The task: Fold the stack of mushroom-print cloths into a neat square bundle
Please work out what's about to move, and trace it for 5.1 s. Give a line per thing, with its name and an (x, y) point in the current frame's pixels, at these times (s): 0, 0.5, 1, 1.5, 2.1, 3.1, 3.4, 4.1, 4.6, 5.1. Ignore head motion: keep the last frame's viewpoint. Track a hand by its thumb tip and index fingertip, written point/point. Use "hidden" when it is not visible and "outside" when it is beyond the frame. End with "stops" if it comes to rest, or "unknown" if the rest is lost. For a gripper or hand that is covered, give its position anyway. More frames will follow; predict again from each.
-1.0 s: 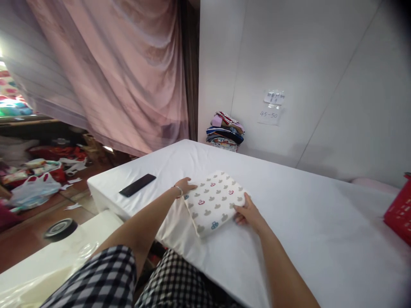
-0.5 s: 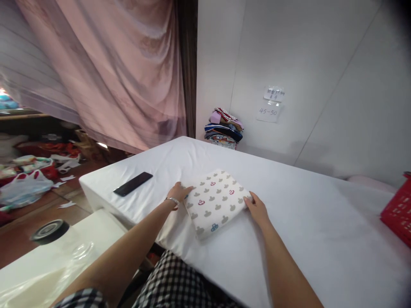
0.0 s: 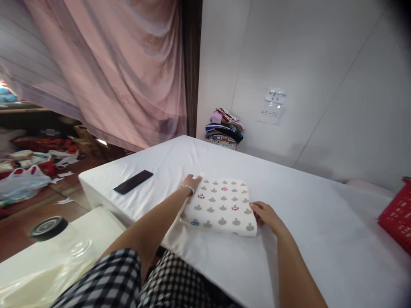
right hand: (250, 204)/(249, 207) (245, 204)/(246, 201) (242, 208)/(245, 199) (235, 209)/(237, 195) (234, 208)/(236, 197) (242, 190)/(248, 184) (242, 191)/(248, 186) (240, 189)/(248, 186) (242, 194)/(248, 195) (243, 191)/(250, 189)

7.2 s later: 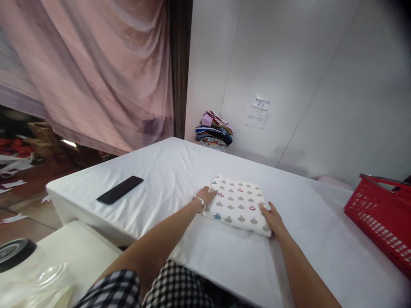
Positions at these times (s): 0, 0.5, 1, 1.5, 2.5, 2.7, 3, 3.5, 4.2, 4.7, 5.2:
left hand: (217, 192)/(211, 189) (215, 203)/(208, 201) (212, 204)/(206, 211) (226, 200)/(220, 190) (232, 194)/(225, 187) (231, 190)/(224, 182) (230, 192)/(223, 183) (230, 191)/(223, 183) (230, 191)/(224, 183) (227, 192)/(225, 185) (214, 204)/(205, 199)
right hand: (261, 205)/(269, 203) (262, 207)/(267, 203) (262, 208)/(266, 203) (262, 208)/(265, 204) (240, 195)/(245, 188) (240, 195)/(245, 188) (240, 190)/(245, 184) (242, 191)/(245, 187) (256, 207)/(260, 202) (260, 210)/(266, 201) (261, 209)/(269, 204)

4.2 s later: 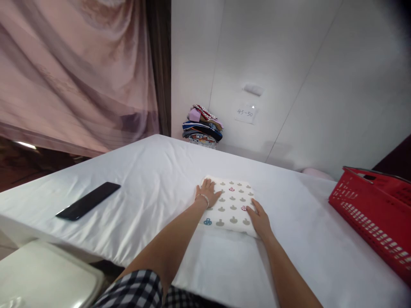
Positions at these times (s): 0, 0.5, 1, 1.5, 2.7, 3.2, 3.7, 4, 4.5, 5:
left hand: (221, 191)/(214, 182) (218, 193)/(216, 184) (204, 207)/(195, 202) (203, 206)/(195, 205) (201, 201)/(196, 197) (217, 208)/(214, 196) (220, 204)/(213, 191) (220, 204)/(213, 191) (220, 204)/(213, 192) (212, 174)/(207, 175)
right hand: (249, 207)/(252, 200) (253, 209)/(258, 199) (254, 208)/(261, 201) (250, 211)/(258, 200) stops

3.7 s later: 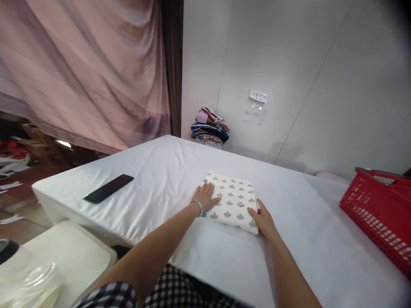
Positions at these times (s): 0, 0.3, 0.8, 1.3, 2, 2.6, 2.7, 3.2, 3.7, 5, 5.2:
left hand: (220, 199)/(214, 187) (220, 199)/(214, 187) (220, 199)/(215, 188) (215, 171)/(210, 172) (217, 172)/(214, 168) (221, 180)/(218, 175) (221, 180)/(218, 175) (221, 180)/(218, 175) (221, 184)/(219, 179) (203, 211)/(215, 201) (222, 217)/(234, 205)

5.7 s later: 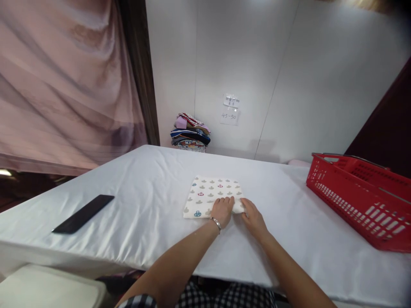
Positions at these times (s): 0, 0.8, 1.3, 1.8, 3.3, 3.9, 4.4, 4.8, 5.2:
folded mushroom-print cloth: (215, 196) (227, 191) (213, 214) (214, 195) stops
left hand: (228, 207)/(233, 199) (223, 161)/(225, 161) (200, 185)/(202, 189) unknown
right hand: (245, 213)/(241, 198) (263, 196)/(244, 193) (239, 209)/(231, 205) (236, 196)/(241, 191) (230, 204)/(235, 210) (234, 205)/(239, 209) (234, 209)/(239, 213) (234, 209)/(238, 213) (235, 204)/(238, 209)

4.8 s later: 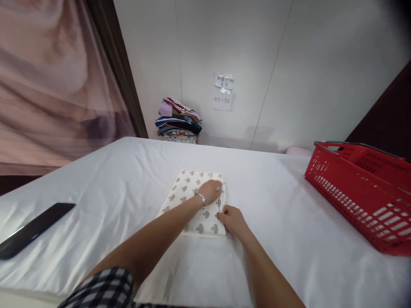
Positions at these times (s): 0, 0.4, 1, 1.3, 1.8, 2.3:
left hand: (221, 190)/(223, 186) (224, 194)/(218, 196) (223, 193)/(222, 197) (222, 202)/(224, 193) (223, 203)/(224, 196) (227, 212)/(225, 200)
right hand: (219, 215)/(224, 220) (221, 208)/(225, 214) (223, 212)/(226, 217) (226, 209)/(227, 214) (205, 184)/(207, 176) (209, 184)/(212, 178)

